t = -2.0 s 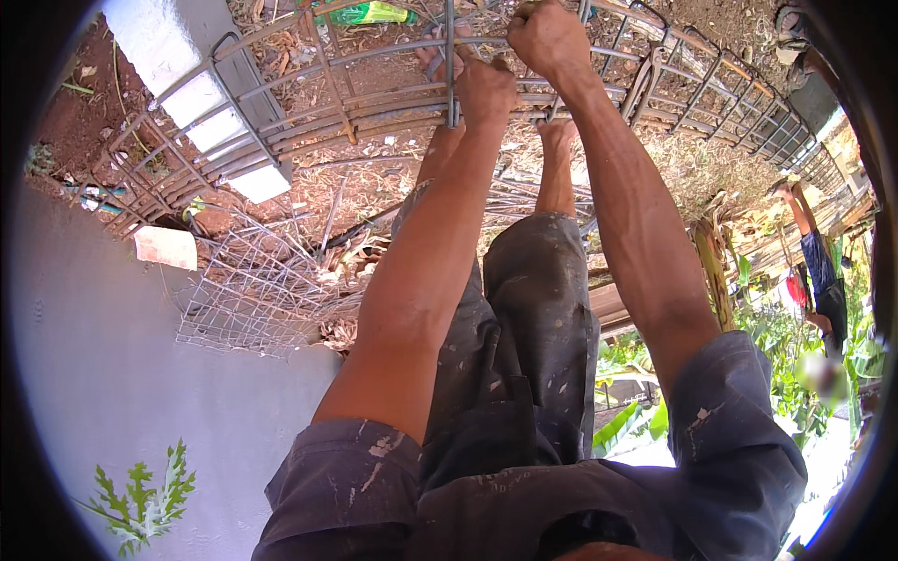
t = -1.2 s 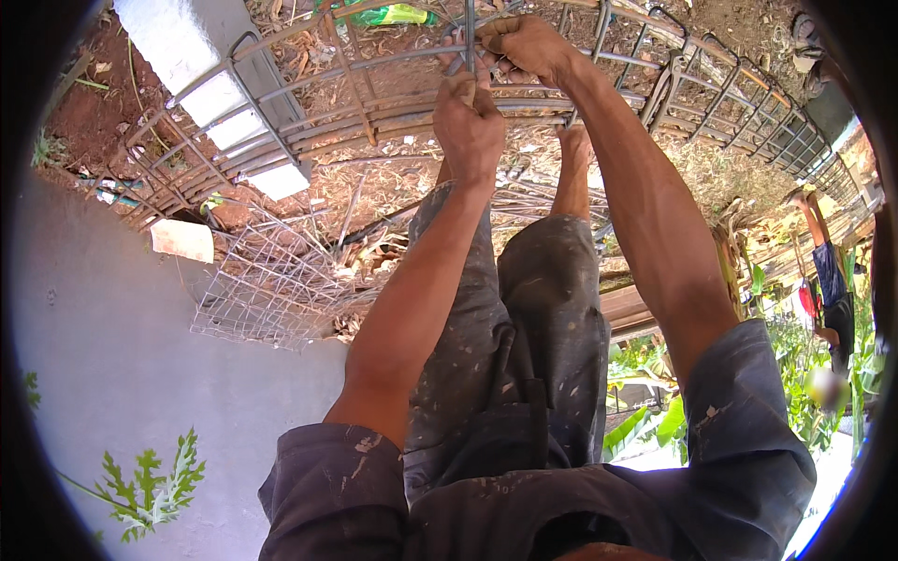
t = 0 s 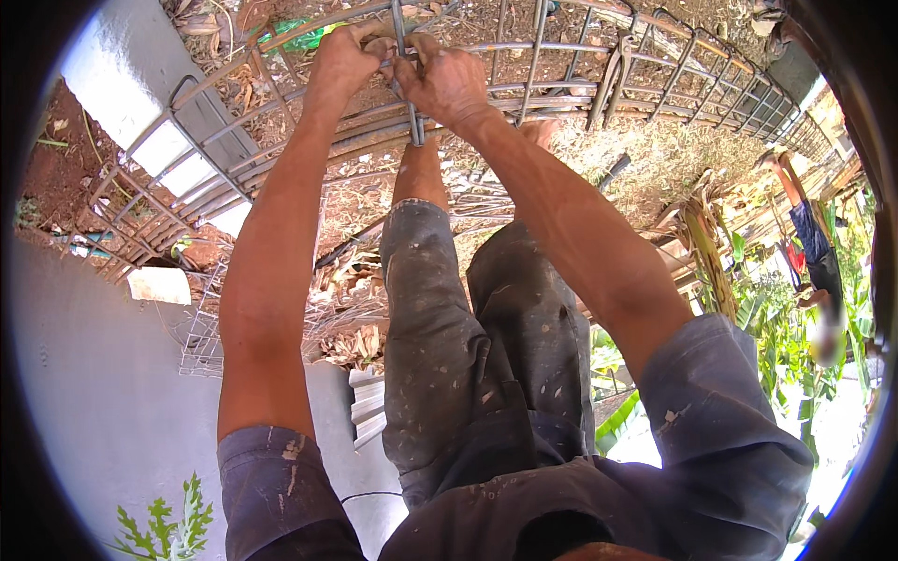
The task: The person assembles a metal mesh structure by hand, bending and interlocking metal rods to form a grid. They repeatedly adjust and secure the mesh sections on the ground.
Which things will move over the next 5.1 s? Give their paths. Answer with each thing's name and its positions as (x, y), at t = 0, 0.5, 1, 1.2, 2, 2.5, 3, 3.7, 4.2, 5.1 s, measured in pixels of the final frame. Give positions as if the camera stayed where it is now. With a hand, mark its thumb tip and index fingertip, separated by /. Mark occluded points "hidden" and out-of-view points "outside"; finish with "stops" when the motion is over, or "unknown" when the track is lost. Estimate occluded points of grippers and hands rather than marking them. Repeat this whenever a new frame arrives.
rusty metal pincer pliers: (612, 79) (612, 79) (612, 79) (612, 79) (612, 79) (615, 75) (490, 166) (440, 122) (476, 41) (445, 68)
left hand: (387, 48)/(388, 38) (385, 44)/(381, 62) (389, 75)/(387, 84) (392, 62)/(397, 77) (363, 54)/(344, 66) (374, 62)/(380, 61) (381, 61)/(383, 65) (456, 67)/(473, 74) (475, 24)/(496, 27) (364, 33)/outside
right hand: (398, 63)/(410, 49) (400, 64)/(403, 59) (413, 61)/(406, 51) (423, 93)/(419, 84) (567, 98)/(611, 76) (599, 100)/(618, 78) (485, 163)/(462, 124) (430, 140)/(472, 118) (560, 66)/(528, 14) (547, 72)/(514, 20)

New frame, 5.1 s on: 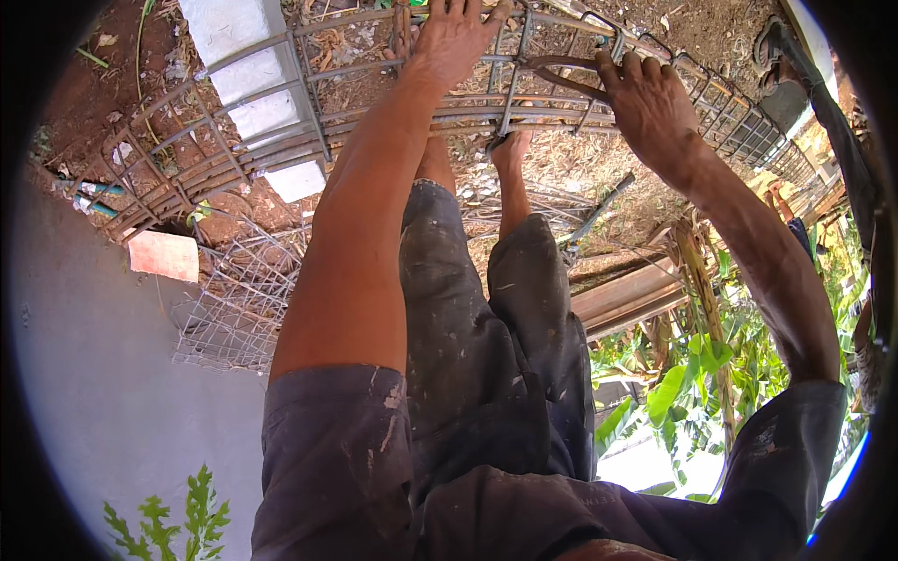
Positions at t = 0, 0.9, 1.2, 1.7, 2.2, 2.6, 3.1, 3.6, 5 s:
rusty metal pincer pliers: (575, 76) (544, 113) (547, 128) (571, 119) (558, 124) (557, 111) (576, 118) (578, 111) (569, 94)
left hand: (475, 30)/(494, 3) (519, 106)/(506, 89) (551, 89)/(547, 114) (551, 63)/(558, 93) (554, 84)/(559, 89) (568, 94)/(548, 104) (572, 82)/(579, 93) (568, 65)/(571, 82) (566, 69)/(573, 89)
right hand: (627, 95)/(611, 53) (547, 158)/(544, 169) (547, 153)/(535, 161) (581, 135)/(571, 144) (553, 162)/(554, 163) (563, 174)/(565, 181) (589, 167)/(592, 166) (584, 149)/(589, 168) (595, 159)/(611, 135)

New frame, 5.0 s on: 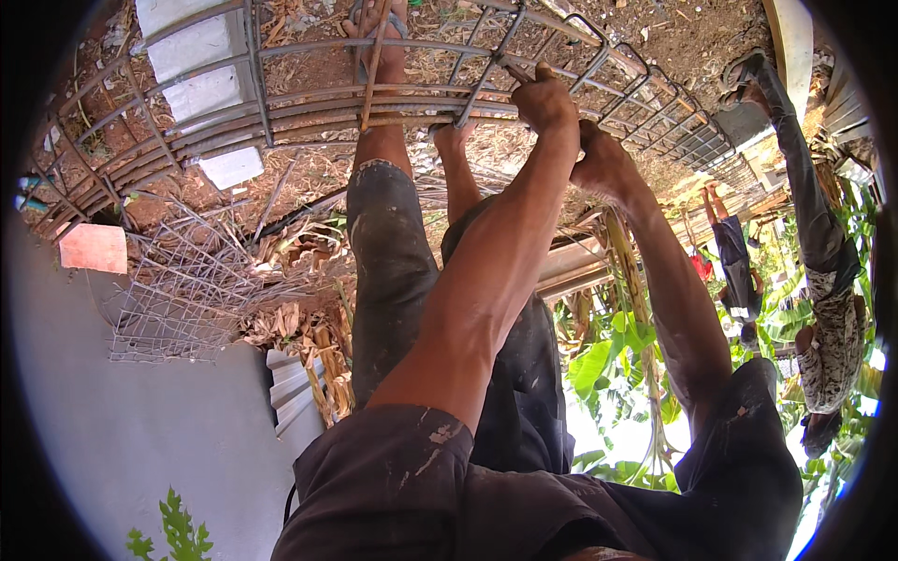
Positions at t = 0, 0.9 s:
rusty metal pincer pliers: (542, 95) (567, 149)
left hand: (543, 69)/(543, 89) (562, 164)/(561, 159)
right hand: (555, 165)/(573, 141) (563, 175)/(536, 162)

